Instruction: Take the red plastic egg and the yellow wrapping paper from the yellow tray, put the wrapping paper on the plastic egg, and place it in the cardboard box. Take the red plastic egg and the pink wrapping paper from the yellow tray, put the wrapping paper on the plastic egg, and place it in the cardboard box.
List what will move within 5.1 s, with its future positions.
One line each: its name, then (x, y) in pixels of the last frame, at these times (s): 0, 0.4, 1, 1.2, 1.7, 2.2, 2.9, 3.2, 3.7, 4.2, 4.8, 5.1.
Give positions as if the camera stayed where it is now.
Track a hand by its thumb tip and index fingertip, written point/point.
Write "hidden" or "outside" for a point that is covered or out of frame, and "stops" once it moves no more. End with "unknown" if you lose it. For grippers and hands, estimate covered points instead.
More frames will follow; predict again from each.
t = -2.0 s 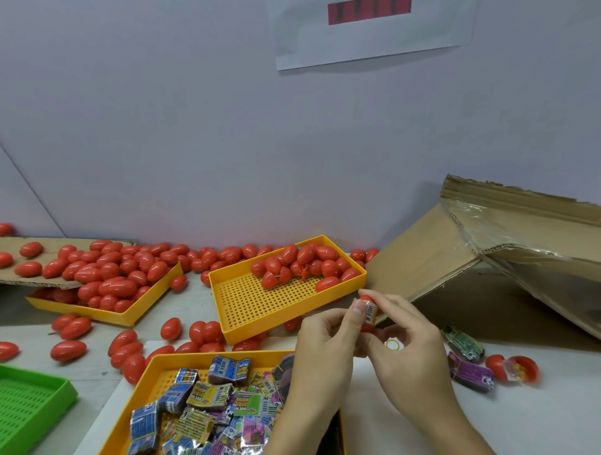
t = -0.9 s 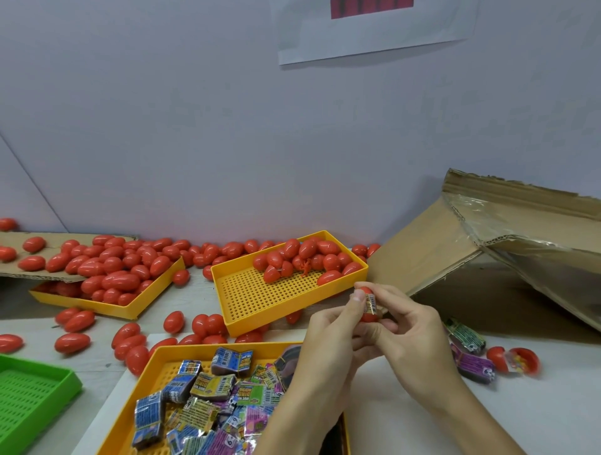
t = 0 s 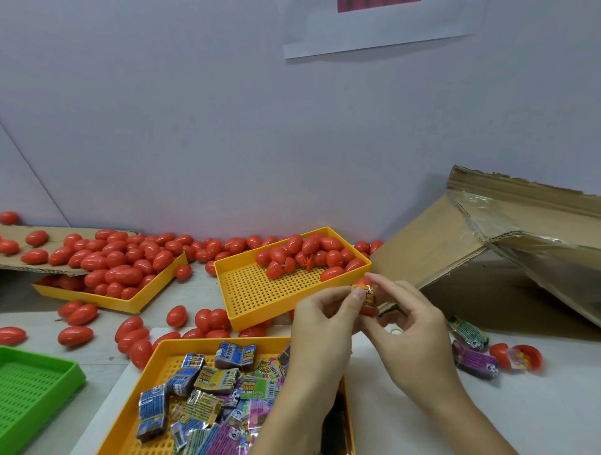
red plastic egg: (366, 296) (363, 295) (342, 299) (351, 294) (374, 287) (358, 288) (518, 200) outside hidden hidden hidden hidden
yellow wrapper sleeve: (368, 296) (364, 294) (342, 296) (351, 289) (371, 281) (354, 283) hidden hidden hidden hidden hidden hidden
left hand: (361, 289)/(370, 288) (354, 287)/(377, 292) (339, 291)/(372, 289) (347, 285)/(372, 284) (363, 286)/(362, 282) (357, 287)/(355, 271) (531, 175)/(475, 186) (425, 224)/(434, 236) (225, 282)/(226, 321) (263, 340)/(257, 350) (285, 361)/(276, 355) (271, 345)/(269, 353)
right hand: (350, 314)/(360, 275) (352, 314)/(361, 276) (377, 303)/(371, 269) (375, 303)/(369, 273) (376, 295)/(362, 278) (381, 300)/(372, 272) (376, 300)/(362, 292) (372, 308)/(362, 318) (369, 314)/(353, 317) stops

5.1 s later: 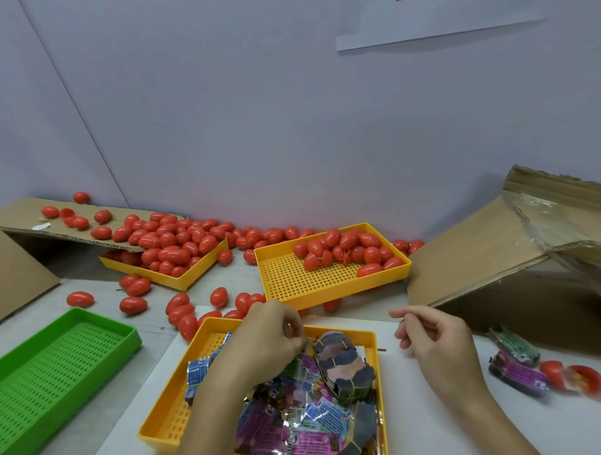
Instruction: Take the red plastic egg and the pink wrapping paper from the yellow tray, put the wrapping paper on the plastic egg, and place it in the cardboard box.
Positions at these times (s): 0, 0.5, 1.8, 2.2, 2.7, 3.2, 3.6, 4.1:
red plastic egg: (369, 270) (369, 270) (369, 270) (369, 270) (374, 277) (381, 286) (392, 291) (395, 292)
pink wrapper sleeve: hidden (363, 308) (394, 316) (396, 328) (397, 327) (398, 336) stops
yellow wrapper sleeve: hidden (352, 289) (312, 361) stops
left hand: (306, 333)/(305, 341) (335, 287)/(335, 291) (299, 346)/(301, 344) (339, 268)/(343, 269) (384, 257)/(362, 265) (396, 299)/(370, 266) (411, 315)/(390, 266) (406, 306)/(399, 263)
right hand: (406, 317)/(389, 316) (402, 318)/(387, 316) (398, 318)/(396, 299) (398, 319)/(386, 303) (397, 314)/(384, 303) (393, 318)/(378, 319) (394, 319)/(380, 322) (394, 319)/(384, 328)

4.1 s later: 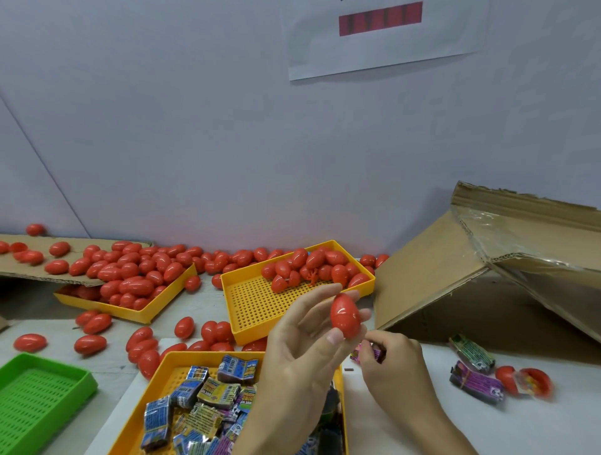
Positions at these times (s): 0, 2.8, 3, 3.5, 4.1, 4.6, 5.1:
red plastic egg: (346, 316) (321, 351) (319, 348) (333, 358) (328, 354) (327, 350) (325, 347)
pink wrapper sleeve: (366, 353) (358, 338) (352, 335) (362, 334) (355, 339) (359, 333) (359, 331)
left hand: (355, 330)/(349, 286) (352, 334)/(356, 338) (343, 323)/(349, 324) (348, 329)/(345, 333) (344, 328)/(340, 332) (352, 328)/(351, 331) (354, 332)/(348, 317)
right hand: (359, 336)/(350, 347) (368, 334)/(344, 340) (364, 337)/(343, 348) (370, 313)/(356, 338) (362, 332)/(345, 334) (360, 328)/(349, 337) (369, 322)/(357, 324)

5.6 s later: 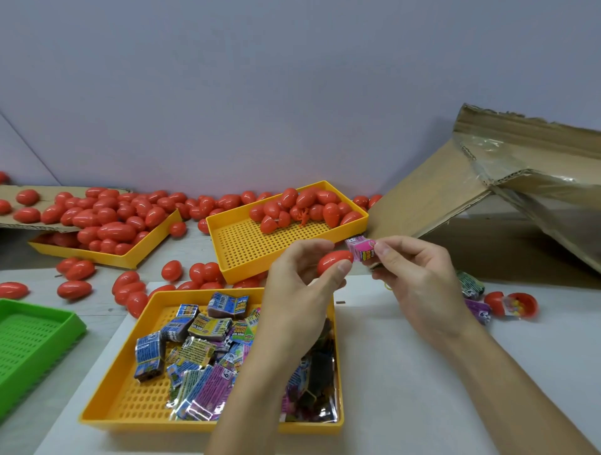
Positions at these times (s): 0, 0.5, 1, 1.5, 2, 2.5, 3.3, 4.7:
red plastic egg: (334, 263) (338, 258) (348, 253) (347, 253) (347, 258) (347, 261) stops
left hand: (350, 259)/(340, 241) (356, 259)/(342, 245) (345, 247)/(348, 241) (352, 255)/(353, 247) (351, 259)/(355, 254) (354, 260)/(354, 253) (353, 260)/(353, 250) (358, 262)/(354, 252)
right hand: (378, 246)/(362, 244) (370, 250)/(357, 244) (380, 243)/(367, 236) (381, 244)/(366, 236) (374, 246)/(369, 244) (370, 247)/(364, 230) (373, 250)/(360, 242) (366, 256)/(359, 242)

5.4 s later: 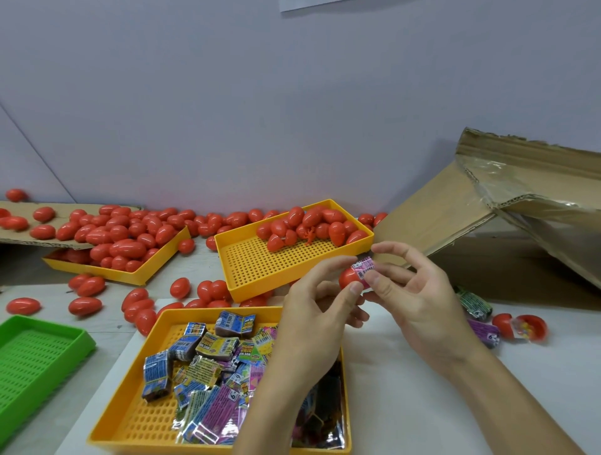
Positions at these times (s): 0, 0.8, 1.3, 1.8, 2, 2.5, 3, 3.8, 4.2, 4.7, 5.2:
red plastic egg: (353, 278) (343, 276) (346, 277) (345, 280) (342, 278) (341, 277) (346, 276) stops
pink wrapper sleeve: (363, 270) (349, 268) (353, 270) (349, 272) (350, 269) (349, 268) (352, 269) (343, 277) stops
left hand: (361, 279)/(361, 257) (348, 265)/(355, 266) (354, 268)/(359, 273) (340, 263)/(356, 263) (359, 275)/(357, 260) (357, 270)/(348, 258) (355, 269)/(350, 267) (361, 277)/(366, 278) (361, 279)/(369, 289) (344, 266)/(363, 279) (334, 263)/(363, 281)
right hand: (371, 276)/(369, 248) (333, 291)/(339, 255) (334, 289)/(341, 256) (331, 295)/(337, 258) (334, 296)/(339, 259) (338, 290)/(340, 253) (338, 288)/(344, 252) (335, 302)/(339, 256) (338, 305)/(338, 257) (336, 297)/(339, 250) (333, 295)/(334, 253)

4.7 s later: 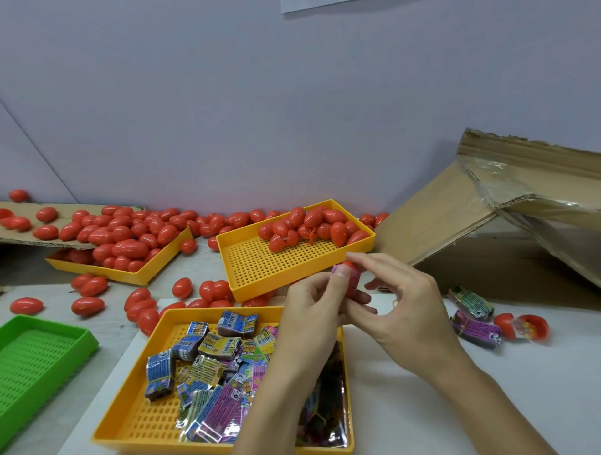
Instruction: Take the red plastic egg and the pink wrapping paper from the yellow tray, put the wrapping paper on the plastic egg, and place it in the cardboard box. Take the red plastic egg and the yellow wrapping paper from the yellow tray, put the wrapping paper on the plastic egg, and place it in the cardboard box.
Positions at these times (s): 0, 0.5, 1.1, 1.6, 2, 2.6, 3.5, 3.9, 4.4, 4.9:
red plastic egg: (348, 279) (347, 279) (347, 279) (349, 272) (343, 277) (335, 273) (530, 168) hidden hidden hidden
pink wrapper sleeve: (347, 277) (348, 278) (348, 277) (348, 267) (343, 276) (334, 275) (525, 163) hidden hidden hidden
left hand: (346, 266)/(365, 279) (336, 263)/(365, 281) (330, 267)/(354, 276) (335, 262)/(348, 265) (333, 265)/(362, 277) (353, 279)/(328, 263) (512, 126)/(496, 158) (361, 222)/(362, 258) (277, 283)/(278, 307) (287, 347)/(279, 328)
right hand: (338, 297)/(341, 250) (335, 294)/(336, 253) (333, 294)/(338, 256) (351, 282)/(337, 252) (336, 301)/(340, 254) (385, 274)/(360, 263) (379, 277)/(368, 258) (373, 278)/(355, 279) (376, 283)/(359, 292) (376, 284)/(358, 292)

